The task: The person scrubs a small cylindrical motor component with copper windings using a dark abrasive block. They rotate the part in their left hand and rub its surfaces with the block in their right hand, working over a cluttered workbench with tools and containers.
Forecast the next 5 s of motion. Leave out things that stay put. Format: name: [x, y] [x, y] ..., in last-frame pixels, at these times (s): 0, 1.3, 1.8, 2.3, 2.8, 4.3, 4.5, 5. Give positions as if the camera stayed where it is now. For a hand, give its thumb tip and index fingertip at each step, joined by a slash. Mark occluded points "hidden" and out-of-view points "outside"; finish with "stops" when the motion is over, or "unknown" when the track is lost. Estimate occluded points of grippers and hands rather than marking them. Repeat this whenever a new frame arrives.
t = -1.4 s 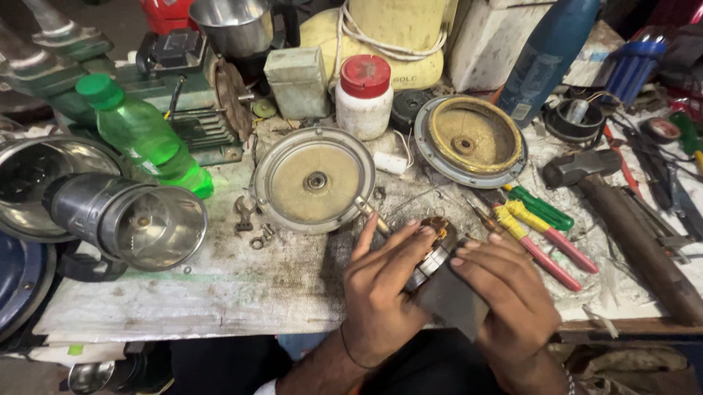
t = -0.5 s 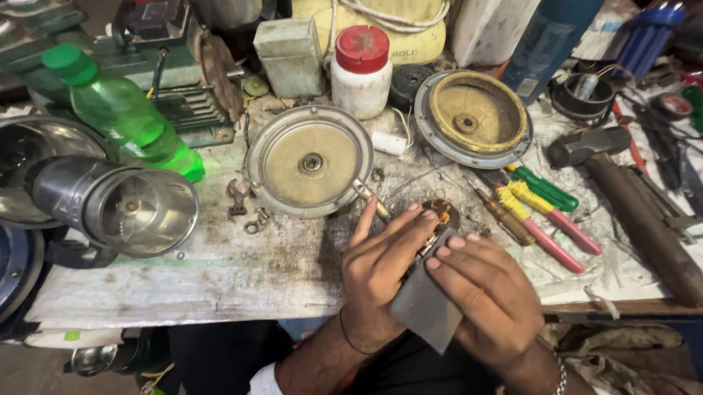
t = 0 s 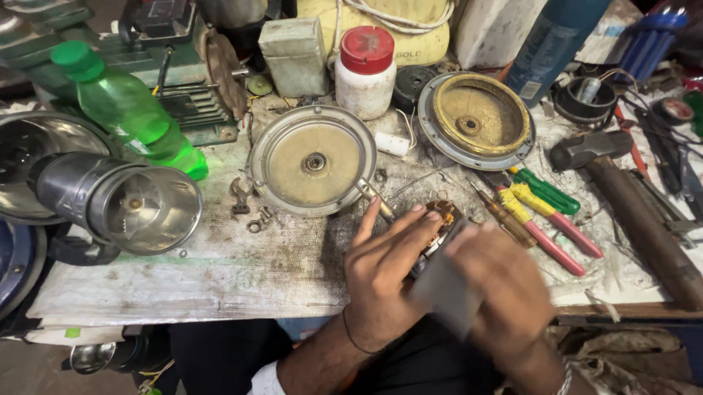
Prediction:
dark gray abrasive pad: [448, 285] [465, 263] [468, 267] [470, 263] [469, 245] [441, 292] [454, 267] [454, 267]
right hand: [443, 272]/[459, 248] [460, 272]/[472, 247] [467, 283]/[471, 250] [467, 278]/[468, 235] [487, 265]/[470, 225] [450, 263]/[453, 244] [452, 268]/[456, 242] [446, 255]/[460, 235]

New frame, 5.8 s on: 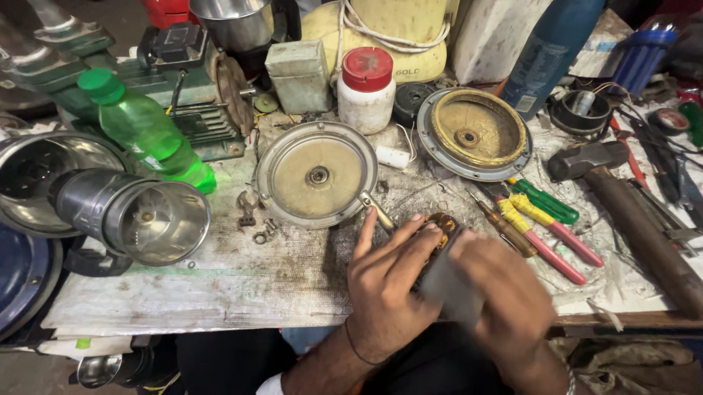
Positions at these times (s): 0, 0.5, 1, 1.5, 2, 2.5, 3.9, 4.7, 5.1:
dark gray abrasive pad: [453, 283] [465, 266] [469, 267] [468, 276] [462, 282] [458, 292] [458, 274] [467, 265] [459, 308]
right hand: [452, 268]/[465, 247] [462, 265]/[470, 243] [464, 282]/[471, 246] [465, 282]/[470, 242] [461, 289]/[462, 248] [439, 281]/[466, 253] [451, 274]/[463, 249] [466, 272]/[468, 239] [440, 292]/[460, 268]

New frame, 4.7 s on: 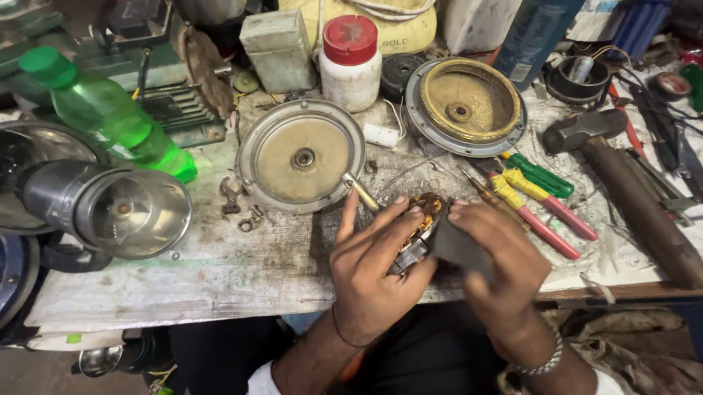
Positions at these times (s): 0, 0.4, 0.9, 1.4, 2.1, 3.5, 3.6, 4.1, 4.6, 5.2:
dark gray abrasive pad: [459, 244] [452, 287] [456, 272] [456, 284] [448, 282] [453, 254] [429, 319] [442, 295] [452, 276] [436, 299]
right hand: [459, 251]/[461, 218] [433, 272]/[452, 247] [457, 265]/[462, 238] [439, 271]/[454, 244] [446, 252]/[455, 237] [453, 269]/[457, 228] [438, 274]/[434, 258] [448, 258]/[450, 239] [439, 253]/[452, 229] [447, 262]/[440, 248]

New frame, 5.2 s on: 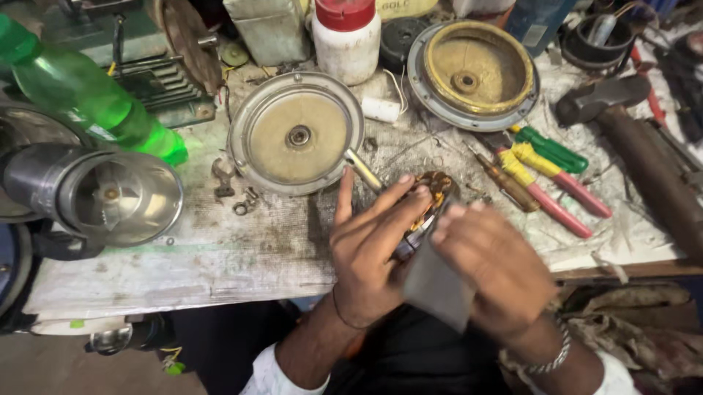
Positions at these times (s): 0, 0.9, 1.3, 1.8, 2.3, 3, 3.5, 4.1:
motor stator with copper windings and shaft: [426, 212] [431, 220] [420, 196] [419, 203] [427, 208] [422, 204] [427, 210] [435, 206]
dark gray abrasive pad: [439, 280] [474, 195] [539, 154] [526, 152] [503, 195] [522, 165] [484, 198] [480, 212]
left hand: [433, 239]/[425, 199] [450, 235]/[439, 202] [437, 211]/[410, 179] [441, 220]/[411, 188] [454, 227]/[420, 186] [445, 224]/[416, 186] [454, 226]/[429, 188] [441, 223]/[435, 190]
right hand: [451, 242]/[443, 228] [489, 196]/[469, 173] [526, 170]/[521, 160] [522, 169]/[516, 156] [485, 190]/[497, 168] [523, 168]/[531, 133] [492, 199]/[489, 187] [459, 223]/[460, 222]

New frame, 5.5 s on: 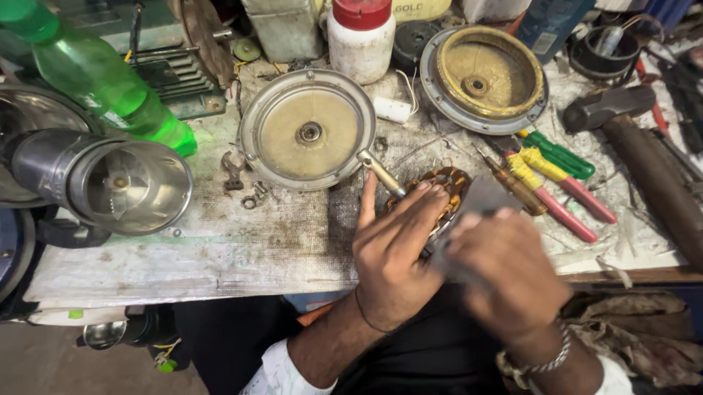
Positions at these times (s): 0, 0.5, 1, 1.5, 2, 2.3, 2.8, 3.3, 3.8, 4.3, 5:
motor stator with copper windings and shaft: [442, 205] [441, 209] [440, 208] [440, 209] [430, 211] [429, 214] [433, 219] [429, 217] [424, 216] [436, 217] [435, 212]
dark gray abrasive pad: [478, 225] [472, 222] [477, 216] [470, 228] [458, 219] [472, 207] [473, 202] [528, 187] [511, 190] [508, 205] [459, 234]
left hand: [446, 229]/[443, 194] [451, 229]/[443, 198] [451, 225]/[441, 198] [448, 229]/[440, 198] [449, 223]/[433, 199] [444, 228]/[431, 203] [444, 234]/[431, 207] [443, 229]/[429, 202] [434, 231]/[419, 204] [444, 237]/[435, 192] [441, 239]/[434, 195]
right hand: [472, 244]/[463, 240] [467, 243]/[456, 244] [472, 247]/[458, 239] [460, 256]/[448, 246] [462, 250]/[452, 241] [481, 228]/[472, 213] [486, 233]/[475, 212] [526, 191]/[527, 183] [507, 198]/[508, 185] [509, 211]/[505, 193] [443, 265]/[430, 249]

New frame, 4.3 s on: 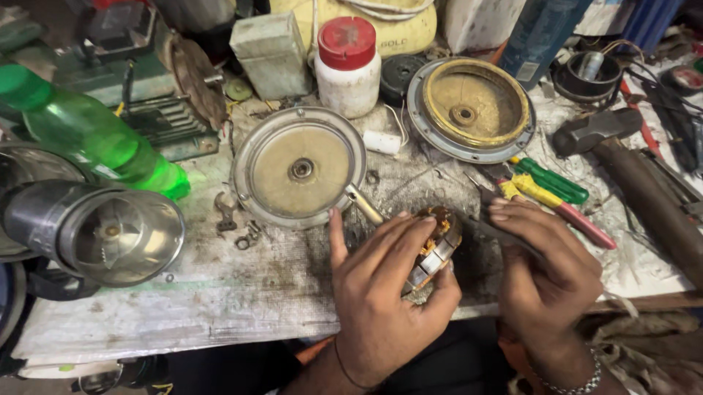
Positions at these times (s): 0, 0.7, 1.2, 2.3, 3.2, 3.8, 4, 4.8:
dark gray abrasive pad: [505, 230] [458, 264] [464, 262] [461, 233] [467, 222] [470, 233] [461, 261] [460, 258]
left hand: [442, 268]/[430, 223] [440, 270]/[430, 226] [440, 266]/[433, 230] [433, 261]/[421, 235] [443, 262]/[426, 234] stops
right hand: [507, 236]/[501, 219] [444, 296]/[429, 281] [447, 313]/[435, 283] [487, 272]/[467, 249] [479, 244]/[470, 222] [470, 259]/[453, 248] [445, 307]/[425, 285] [452, 294]/[428, 278]

